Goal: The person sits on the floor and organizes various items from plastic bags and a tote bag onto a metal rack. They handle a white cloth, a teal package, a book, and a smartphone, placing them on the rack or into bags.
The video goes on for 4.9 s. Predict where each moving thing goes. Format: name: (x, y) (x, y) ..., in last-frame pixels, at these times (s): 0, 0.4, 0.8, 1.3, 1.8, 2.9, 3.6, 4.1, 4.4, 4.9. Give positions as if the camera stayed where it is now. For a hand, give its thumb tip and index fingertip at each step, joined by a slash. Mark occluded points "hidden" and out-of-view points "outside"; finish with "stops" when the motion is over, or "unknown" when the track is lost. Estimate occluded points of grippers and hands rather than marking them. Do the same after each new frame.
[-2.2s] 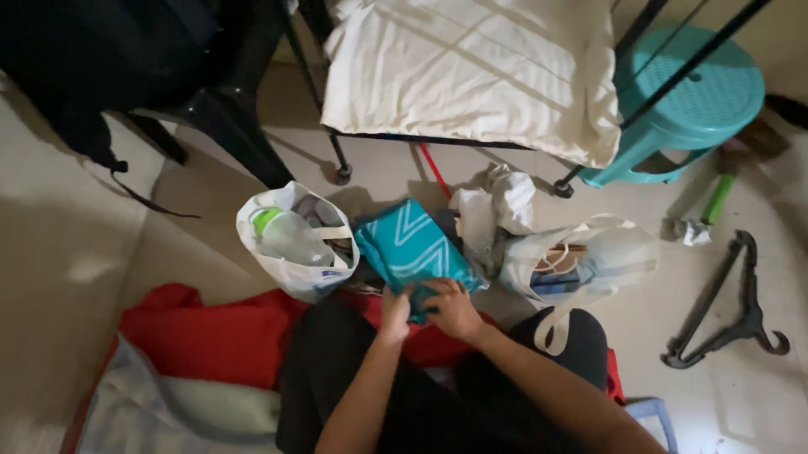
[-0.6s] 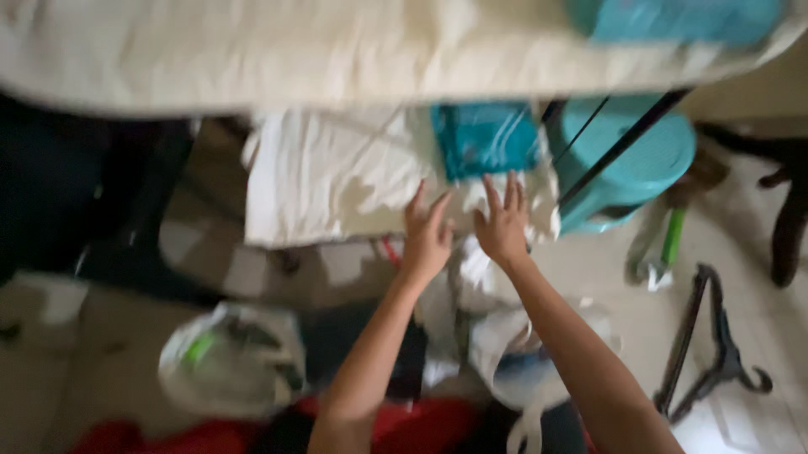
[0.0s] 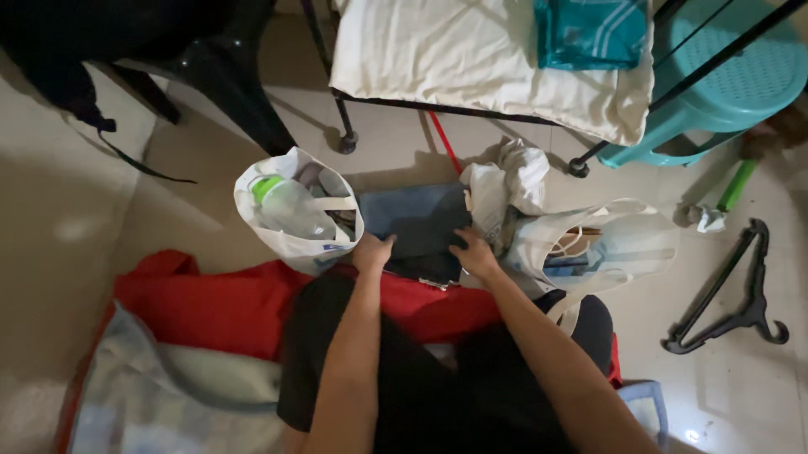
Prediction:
large blue-grey hardcover book: (414, 221) (431, 221) (475, 203) (471, 165) (534, 175) (604, 167) (591, 161) (614, 158) (574, 160) (547, 138)
left hand: (397, 235)/(364, 229) (414, 232)/(402, 213) (410, 201)/(407, 180) (468, 200)/(442, 168) (528, 222)/(518, 179) (518, 237)/(532, 209) (514, 210)/(511, 192) (547, 251)/(536, 231) (492, 202)/(482, 198) (439, 205)/(431, 184)
right hand: (447, 244)/(453, 224) (465, 241)/(481, 220) (555, 213)/(538, 202) (518, 220)/(516, 207) (519, 191)/(491, 176) (585, 174)/(541, 148) (577, 181)/(537, 157) (570, 170)/(530, 147) (580, 169)/(542, 143) (572, 173)/(539, 147)

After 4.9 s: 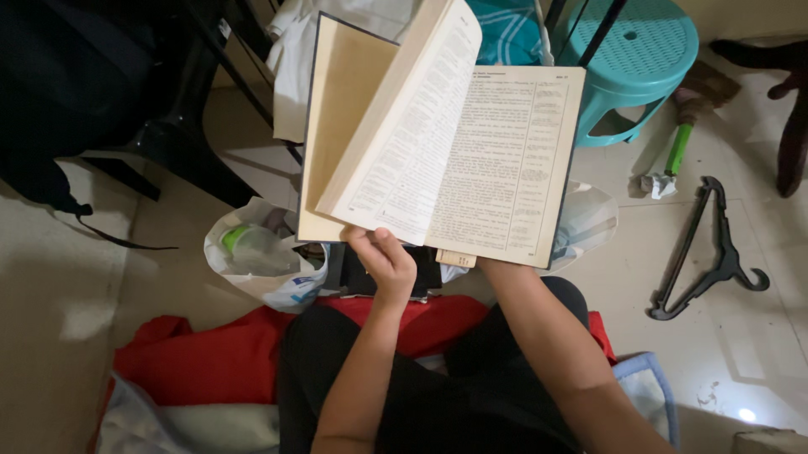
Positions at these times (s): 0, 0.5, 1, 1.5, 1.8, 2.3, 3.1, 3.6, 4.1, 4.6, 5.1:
large blue-grey hardcover book: (448, 154) (449, 153) (484, 166) (483, 162) (454, 151) (458, 156) (498, 186) (525, 185) (528, 197) (493, 172) (434, 165)
cream paper bookmark: (456, 259) (456, 259) (443, 249) (436, 243) (433, 241) (379, 192) (464, 191) (506, 190) (498, 186) (490, 181) hidden
left hand: (384, 231)/(374, 214) (400, 230)/(391, 216) (484, 264)/(482, 212) (462, 257)/(454, 207) (433, 242)/(426, 235) (371, 214)/(378, 214) (464, 255)/(458, 264) (472, 271)/(472, 248) (479, 240)/(463, 218) (459, 250)/(446, 237) (451, 240)/(432, 206)
right hand: (501, 178)/(468, 162) (495, 176)/(463, 161) (492, 181)/(459, 168) (477, 174)/(457, 175) (486, 168)/(457, 166) (505, 173)/(474, 162) (501, 195)/(462, 174) (487, 189)/(476, 161) (511, 191)/(482, 173) (506, 179)/(464, 171) (464, 180)/(448, 180)

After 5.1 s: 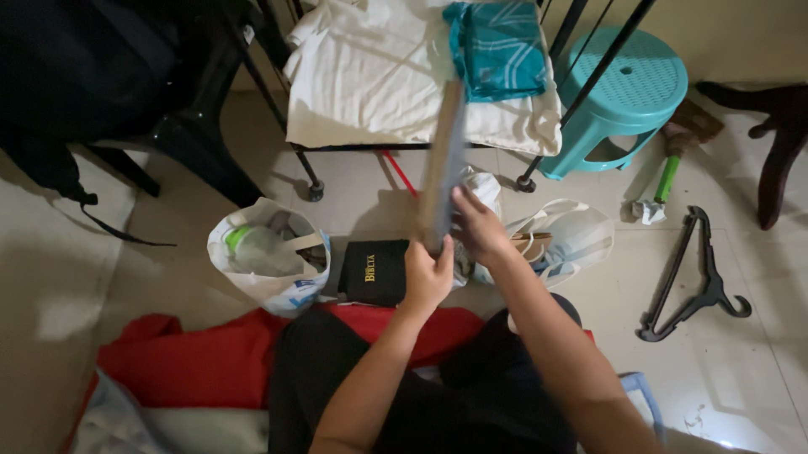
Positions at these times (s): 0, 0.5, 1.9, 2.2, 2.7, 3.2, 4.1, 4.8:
large blue-grey hardcover book: (442, 166) (484, 174) (427, 91) stops
black Bible with gold lettering: (379, 271) (379, 271) (379, 271) (383, 234) (381, 206) (403, 28) (390, 1) (390, 1)
worn black book: hidden hidden hidden (391, 256) (391, 256) (391, 256) (390, 276) (418, 244)
left hand: (453, 238)/(437, 206) (455, 219)/(440, 184) (379, 191)/(371, 181) (371, 274)/(357, 279) (372, 244)/(356, 241) (419, 137)/(404, 124) (369, 284)/(337, 281) (392, 231)/(381, 217)
right hand: (468, 185)/(452, 186) (513, 188)/(507, 184) (434, 243)/(433, 235) (432, 271)/(437, 259) (435, 261)/(445, 253) (482, 130)/(479, 125) (423, 269)/(428, 249) (446, 263)/(451, 233)

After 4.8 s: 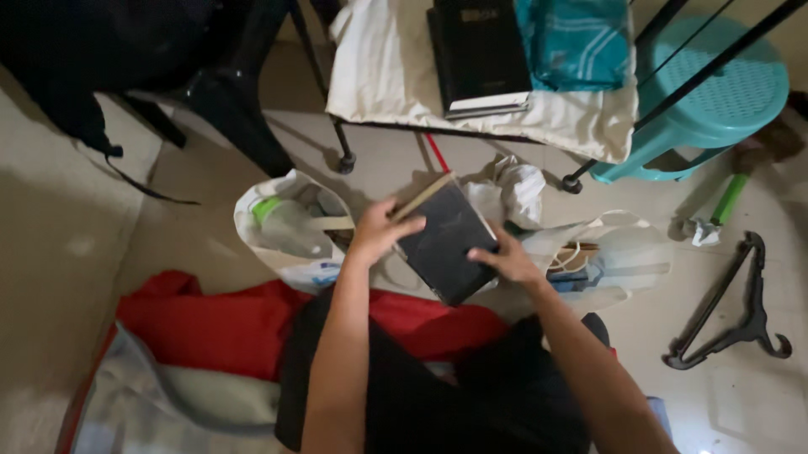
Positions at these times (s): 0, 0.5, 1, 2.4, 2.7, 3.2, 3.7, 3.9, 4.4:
large blue-grey hardcover book: (482, 113) (482, 113) (482, 113) (482, 113) (402, 70) (379, 38) (376, 28) (386, 32) (383, 26)
black Bible with gold lettering: (482, 50) (482, 50) (482, 50) (482, 50) (402, 43) (373, 16) (370, 8) (382, 9) (382, 6)
worn black book: (447, 240) (514, 37) (505, 6) (467, 1) outside outside outside outside outside
left hand: (419, 218)/(408, 200) (489, 123)/(454, 79) (485, 110)/(457, 62) (457, 110)/(424, 84) (446, 125)/(446, 121) (388, 79)/(373, 50) stops
right hand: (469, 257)/(479, 224) (538, 69)/(537, 70) (552, 26)/(542, 40) (484, 96)/(498, 78) (441, 88)/(454, 36) (413, 62)/(436, 5) (414, 50)/(428, 9) (427, 27)/(438, 17) (407, 45)/(435, 22)

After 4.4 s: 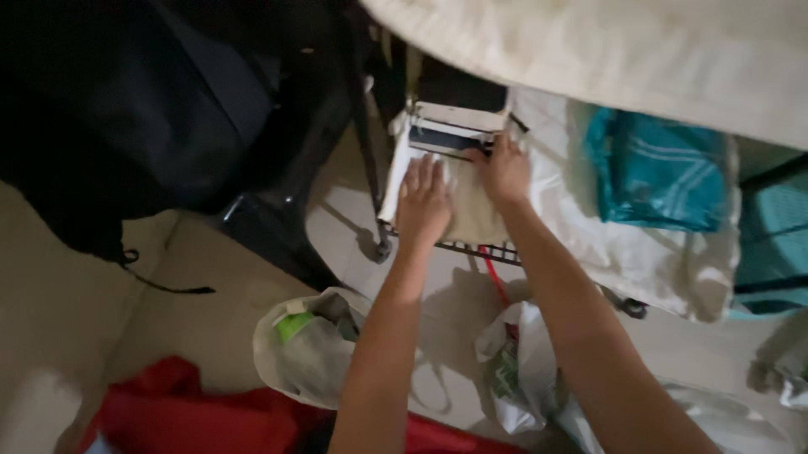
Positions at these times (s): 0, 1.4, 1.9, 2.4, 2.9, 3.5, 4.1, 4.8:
teal plastic package: (656, 170) (537, 136) (446, 98) (446, 120) stops
worn black book: (460, 92) (442, 125) stops
white tote bag with blue print: (309, 348) (309, 348) (309, 348) (309, 348) (330, 348) (440, 357) (446, 395) (448, 417)
left hand: (447, 190)/(437, 161) (491, 132)/(484, 114) (442, 113)/(397, 93) (408, 187)/(385, 151) (284, 345)/(273, 316) (388, 355)/(389, 321) (389, 307)/(386, 305) (452, 320)/(448, 308)
right hand: (468, 151)/(501, 129) (566, 162)/(579, 148) (487, 115)/(505, 90) (452, 219)/(477, 186) (389, 342)/(379, 321) (480, 346)/(479, 326) (508, 321)/(501, 309) (476, 372)/(487, 335)

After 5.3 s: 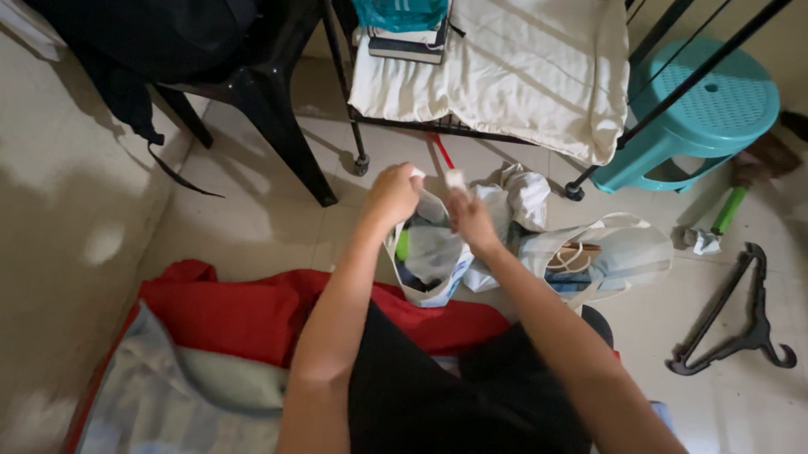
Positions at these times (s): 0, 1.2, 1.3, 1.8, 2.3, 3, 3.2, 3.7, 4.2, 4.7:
white tote bag with blue print: (429, 250) (431, 251) (431, 252) (429, 247) (427, 249) (425, 244) (427, 241) (465, 171) (526, 43) (519, 38)
left hand: (423, 178)/(421, 177) (433, 204)/(433, 215) (434, 197)/(436, 212) (414, 191)/(417, 193) (408, 200)/(409, 199) (435, 216)/(432, 208) (457, 224)/(456, 218) (513, 229)/(493, 167) (493, 96)/(462, 66) (506, 83)/(506, 33)
right hand: (450, 196)/(445, 192) (445, 221)/(439, 215) (443, 220)/(434, 215) (446, 235)/(435, 230) (457, 245)/(449, 238) (434, 255)/(444, 215) (438, 251)/(446, 218) (513, 171)/(515, 153) outside (578, 8)/outside

